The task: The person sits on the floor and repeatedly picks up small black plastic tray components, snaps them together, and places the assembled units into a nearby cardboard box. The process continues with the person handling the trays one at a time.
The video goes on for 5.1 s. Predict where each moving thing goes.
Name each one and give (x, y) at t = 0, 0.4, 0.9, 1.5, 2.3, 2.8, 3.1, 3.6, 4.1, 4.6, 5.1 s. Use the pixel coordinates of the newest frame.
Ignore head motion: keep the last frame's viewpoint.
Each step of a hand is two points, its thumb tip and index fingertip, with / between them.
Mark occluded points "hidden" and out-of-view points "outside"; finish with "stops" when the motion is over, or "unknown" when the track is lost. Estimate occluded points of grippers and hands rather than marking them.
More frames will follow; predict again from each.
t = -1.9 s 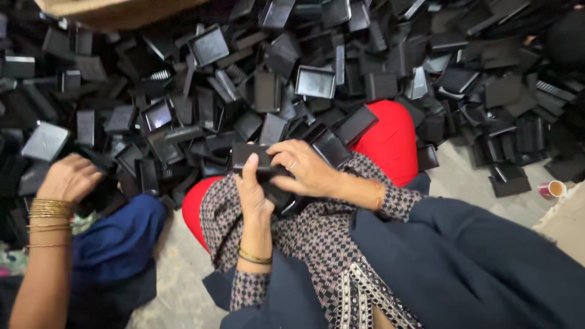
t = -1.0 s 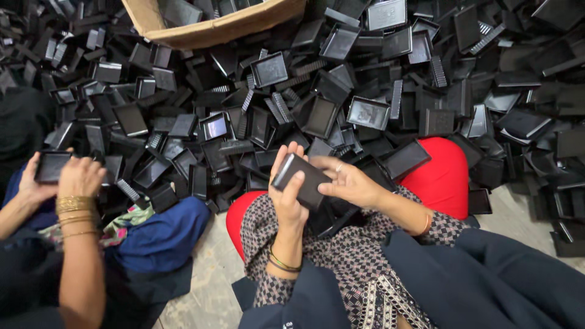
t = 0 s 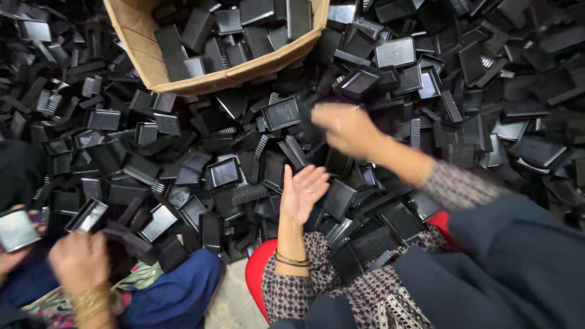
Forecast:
black plastic tray: hidden (344, 214) (318, 201) (318, 200) (307, 193) (308, 195) (309, 197) (304, 203) (304, 206) (301, 201) (286, 198)
left hand: (286, 168)/(311, 166) (346, 193)/(348, 189) (311, 179)/(318, 175) (309, 178)/(315, 174) (296, 170)/(304, 169) (297, 172)/(306, 170) (298, 173)/(307, 170) (294, 179)/(301, 176) (294, 183)/(302, 179) (291, 179)/(298, 174) (274, 177)/(277, 168)
right hand: (325, 133)/(309, 115) (329, 143)/(325, 128) (310, 117)/(271, 87) (303, 114)/(272, 96) (387, 200)/(356, 199) (342, 97)/(340, 74) (335, 84)/(334, 79) (391, 206)/(376, 187) (335, 115)/(339, 64) (337, 91)/(354, 58) (362, 223)/(358, 204)

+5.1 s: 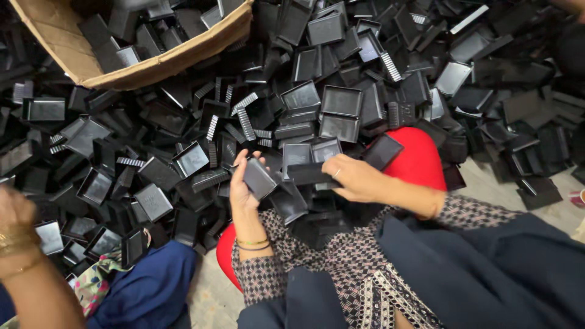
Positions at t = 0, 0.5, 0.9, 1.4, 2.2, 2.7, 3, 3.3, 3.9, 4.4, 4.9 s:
black plastic tray: (259, 179) (256, 234) (291, 186) (291, 240) (293, 214) (298, 218) hidden hidden hidden hidden hidden
black plastic tray: (309, 173) (310, 186) hidden hidden hidden hidden hidden hidden hidden hidden hidden
black plastic tray: (326, 150) (326, 150) (326, 150) (319, 155) (332, 164) (332, 164) (332, 164) hidden hidden hidden hidden
black plastic tray: (296, 155) (296, 155) (296, 155) (296, 155) (296, 155) (296, 155) (296, 155) (296, 155) (290, 144) (289, 167) (288, 197)
left hand: (243, 161)/(245, 152) (230, 215)/(238, 212) (274, 195)/(278, 187) (264, 215)/(281, 207) (240, 218)/(261, 188) (246, 217)/(277, 201) (213, 260)/(215, 213) (227, 238)/(240, 216) (268, 202)/(277, 195) (272, 205)/(285, 199) (268, 192)/(269, 172)
right hand: (330, 190)/(323, 172) (330, 203)/(328, 192) (322, 182)/(315, 169) (314, 136)/(314, 126) (309, 237)/(297, 211) (321, 228)/(309, 209) unknown

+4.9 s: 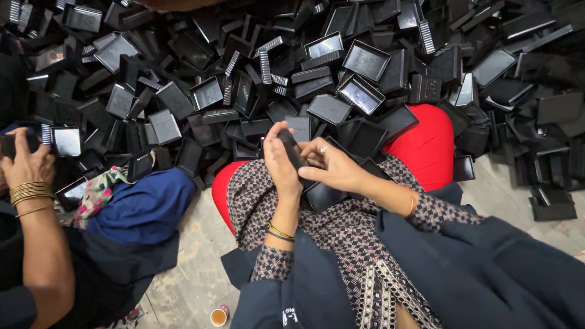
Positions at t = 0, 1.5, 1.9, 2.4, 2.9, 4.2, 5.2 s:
black plastic tray: hidden hidden hidden (286, 186) (283, 150) hidden hidden
left hand: (273, 140)/(279, 125) (264, 160)/(258, 149) (279, 159)/(277, 150) (269, 167)/(272, 157) (273, 145)/(276, 129) (255, 155)/(251, 144) (265, 154)/(262, 130)
right hand: (302, 176)/(299, 152) (305, 57)/(304, 27) (375, 126)/(367, 116) (352, 132)/(349, 117) (309, 184)/(302, 155) (285, 27)/(287, 2) (318, 162)/(323, 147)

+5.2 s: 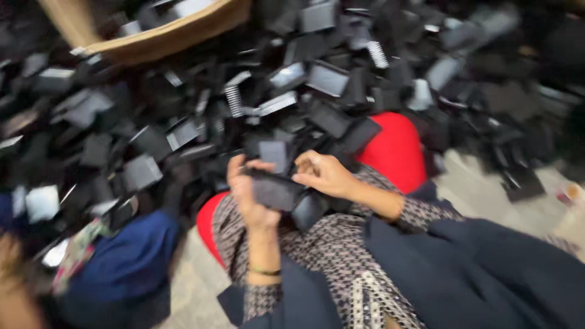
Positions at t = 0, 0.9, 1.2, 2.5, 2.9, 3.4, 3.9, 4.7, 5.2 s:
black plastic case: (273, 190) (265, 186) (262, 197) hidden hidden hidden hidden hidden hidden
black plastic tray: (272, 154) (272, 154) (272, 154) (272, 154) (278, 159) (210, 207) (262, 229) (266, 184) (258, 193)
left hand: (244, 182)/(239, 160) (223, 193)/(244, 170) (228, 193)/(234, 173) (220, 201)/(216, 194) (248, 190)/(248, 187) (196, 202)/(180, 192) (225, 212)/(248, 198) (238, 186)/(246, 161) (252, 185)/(233, 165)
right hand: (299, 182)/(302, 168) (283, 211)/(274, 179) (277, 221)/(270, 189) unknown

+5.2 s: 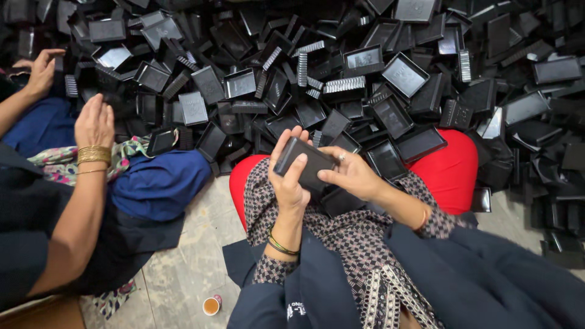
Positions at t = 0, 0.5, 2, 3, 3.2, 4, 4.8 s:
black plastic tray: hidden hidden (343, 154) (319, 152) (318, 145) hidden hidden
black plastic tray: hidden hidden (303, 176) (312, 157) (313, 150) hidden hidden
left hand: (302, 155)/(288, 130) (254, 158)/(249, 147) (297, 157)/(303, 149) (276, 134)/(302, 122) (290, 130)/(308, 117) (268, 87)/(262, 80) (304, 107)/(307, 106)

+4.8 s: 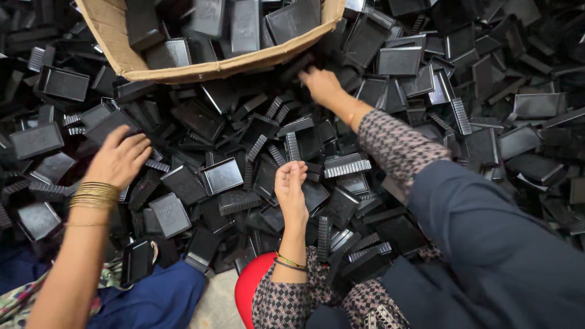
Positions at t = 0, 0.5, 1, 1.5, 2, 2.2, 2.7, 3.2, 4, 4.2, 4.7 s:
black plastic tray: hidden hidden hidden (316, 163) (312, 210) (317, 217) (330, 232) (334, 242) hidden hidden hidden
black plastic tray: hidden hidden hidden (379, 156) (377, 175) (378, 192) (347, 241) (341, 244) hidden hidden hidden
black plastic tray: hidden hidden hidden (368, 190) (381, 201) (387, 207) (403, 220) (403, 220) (403, 220) (389, 203) (353, 266)
left hand: (293, 167)/(295, 164) (375, 229)/(375, 208) (359, 214)/(359, 196) (318, 194)/(304, 167) (322, 204)/(287, 190) (317, 212)/(299, 199) (320, 249)/(306, 212) (314, 251)/(309, 214) (279, 247)/(276, 230) (282, 250)/(281, 239) (317, 244)/(312, 211)
right hand: (308, 82)/(296, 70) (348, 125)/(345, 103) (334, 102)/(335, 66) (375, 190)/(392, 145) (390, 184)/(402, 160) (383, 205)/(390, 189) (344, 260)/(339, 227) (342, 268)/(342, 236) (361, 159)/(371, 138) (371, 207)/(390, 171) (367, 244)/(341, 246)

